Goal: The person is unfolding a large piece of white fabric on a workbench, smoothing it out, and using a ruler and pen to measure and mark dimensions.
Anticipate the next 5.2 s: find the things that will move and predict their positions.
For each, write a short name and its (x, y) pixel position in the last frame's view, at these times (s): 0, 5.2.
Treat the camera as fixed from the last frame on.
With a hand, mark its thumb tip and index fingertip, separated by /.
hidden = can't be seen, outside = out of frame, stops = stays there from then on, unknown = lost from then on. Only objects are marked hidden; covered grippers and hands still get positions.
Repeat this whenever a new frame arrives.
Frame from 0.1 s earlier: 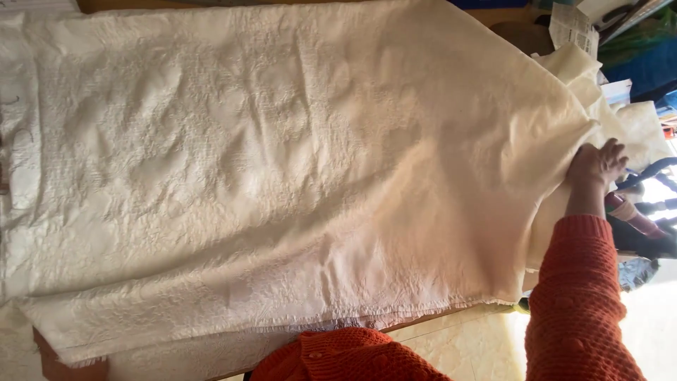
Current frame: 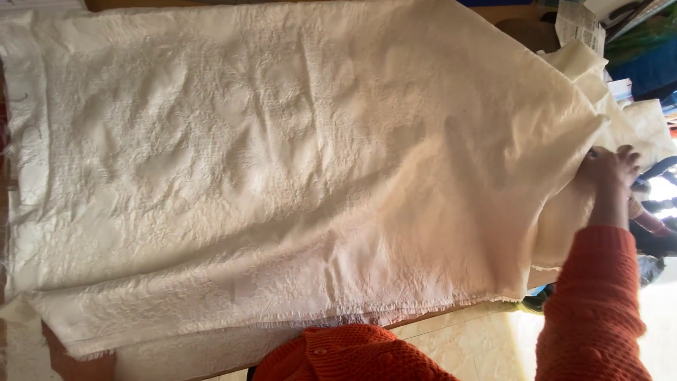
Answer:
large white embroidered fabric: (312, 167) (290, 188)
left hand: (90, 313)/(50, 313) outside

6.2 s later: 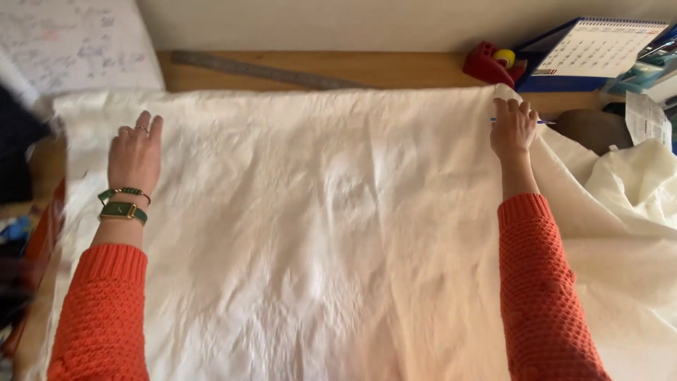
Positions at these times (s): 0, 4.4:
large white embroidered fabric: (338, 238) (363, 249)
left hand: (140, 146)/(155, 124) outside

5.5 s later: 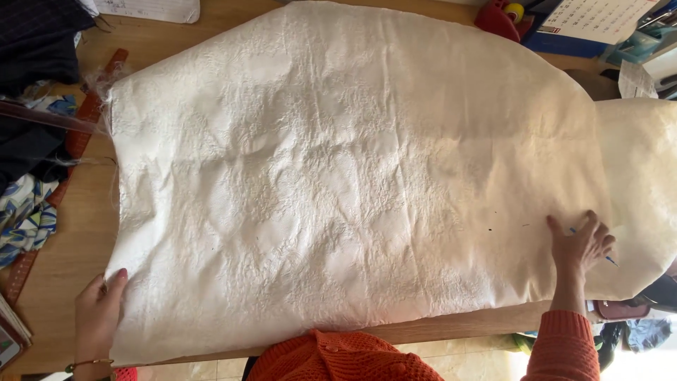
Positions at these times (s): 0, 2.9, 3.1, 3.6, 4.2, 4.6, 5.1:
large white embroidered fabric: (370, 180) (362, 185) (359, 192) (351, 180) (367, 173) (364, 176) (362, 195)
blue pen: (592, 244) hidden hidden (517, 207) (563, 242) hidden hidden
left hand: (124, 273)/(123, 291) (76, 317)/(73, 327) (104, 309)/(67, 308) (260, 263)/(226, 238) (171, 272)/(126, 262) (106, 289)/(99, 287) (54, 303)/(60, 309)
right hand: (555, 218)/(586, 216) (598, 297)/(606, 299) (536, 246)/(549, 238) (479, 181)/(491, 169) (521, 218)/(545, 206) (543, 267)/(554, 272) (641, 310)/(626, 317)

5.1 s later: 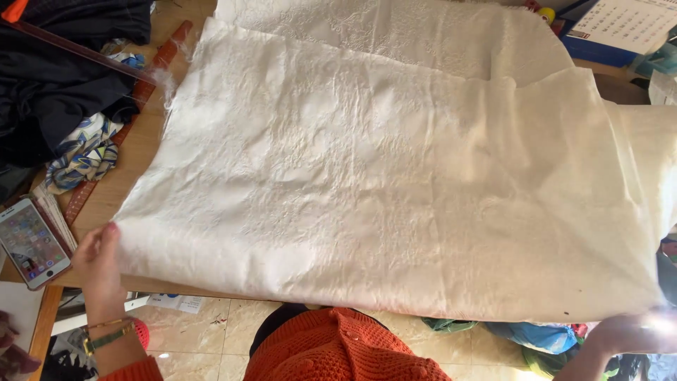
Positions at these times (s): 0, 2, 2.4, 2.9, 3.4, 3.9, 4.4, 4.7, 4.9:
large white embroidered fabric: (391, 175) (373, 169) (382, 165) (391, 159) (388, 150) (407, 150) (405, 151) (413, 155) (414, 151)
blue pen: hidden hidden hidden hidden (630, 110) (636, 99) (641, 88) (645, 80) (630, 84)
left hand: (120, 226)/(123, 232) (163, 150)/(160, 153) (141, 167)/(137, 169) (189, 155)/(170, 145) (374, 88)/(370, 70) (422, 89)/(391, 56) (414, 94)/(386, 60) (438, 111)/(429, 82) (496, 168)/(487, 134)
right hand: (667, 308)/(650, 316) (607, 240)/(611, 242) (643, 244)/(640, 250) (606, 250)/(623, 248) (603, 110)/(596, 107) (570, 119)/(572, 111) outside (600, 70)/(619, 70) (586, 80)/(600, 78)

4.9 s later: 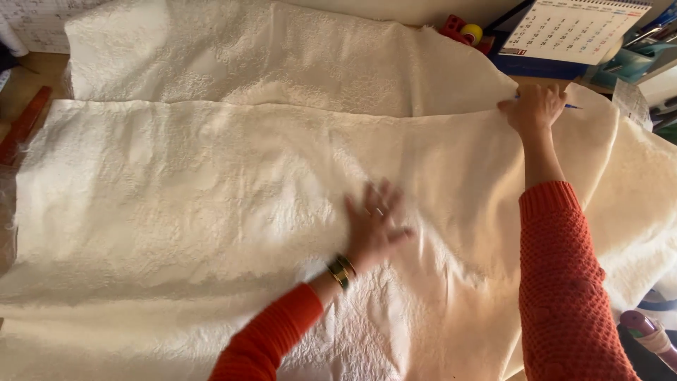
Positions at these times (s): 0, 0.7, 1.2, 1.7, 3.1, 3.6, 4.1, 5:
large white embroidered fabric: (333, 190) (314, 204) (306, 208) (283, 213) (307, 193) (296, 187) (292, 186) (281, 227)
blue pen: (550, 103) (477, 164) (481, 265) (361, 291) (361, 166) (368, 162) (345, 123) (365, 368)
left hand: (404, 226)/(390, 185) (385, 278)/(387, 251) (152, 356)/(104, 345) outside (58, 78)/(66, 81) (64, 69)/(60, 71) (96, 109)/(84, 89) outside
right hand: (503, 100)/(519, 96) (433, 161)/(439, 143) (448, 255)/(437, 232) (329, 278)/(331, 257) (332, 143)/(347, 146) (345, 137)/(354, 144) (327, 130)/(322, 106) (355, 364)/(351, 341)

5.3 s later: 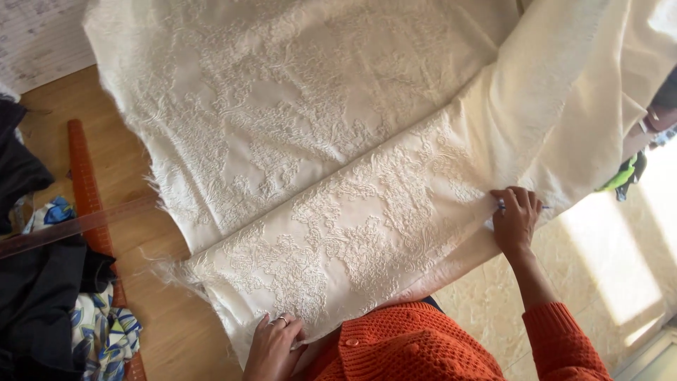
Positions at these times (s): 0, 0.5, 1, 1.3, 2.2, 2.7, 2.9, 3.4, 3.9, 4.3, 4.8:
large white embroidered fabric: (365, 153) (359, 161) (369, 169) (381, 167) (378, 168) (375, 167) (366, 170) (368, 169) (370, 157) stops
blue pen: (523, 206) (522, 208) (520, 208) (520, 209) (336, 105) (393, 94) (425, 102) (449, 93) stops
long transparent ruler: (58, 231) (58, 231) (58, 231) (58, 231) (58, 231) (58, 231) (58, 231) (58, 231) (9, 254) outside outside
left hand: (285, 337)/(300, 331) (321, 302)/(304, 260) (305, 262)/(302, 250) (326, 294)/(330, 284) (353, 310)/(353, 302) (311, 273)/(314, 248) (273, 211)/(255, 178) (233, 214)/(203, 190) (191, 205)/(168, 194) (143, 262)/(117, 266) (154, 251)/(135, 242)
right hand: (505, 209)/(495, 194) (504, 209)/(494, 194) (506, 212)/(493, 194) (506, 211)/(492, 194) (326, 113)/(290, 115) (384, 94)/(357, 78) (404, 103)/(386, 81) (428, 93)/(418, 74) stops

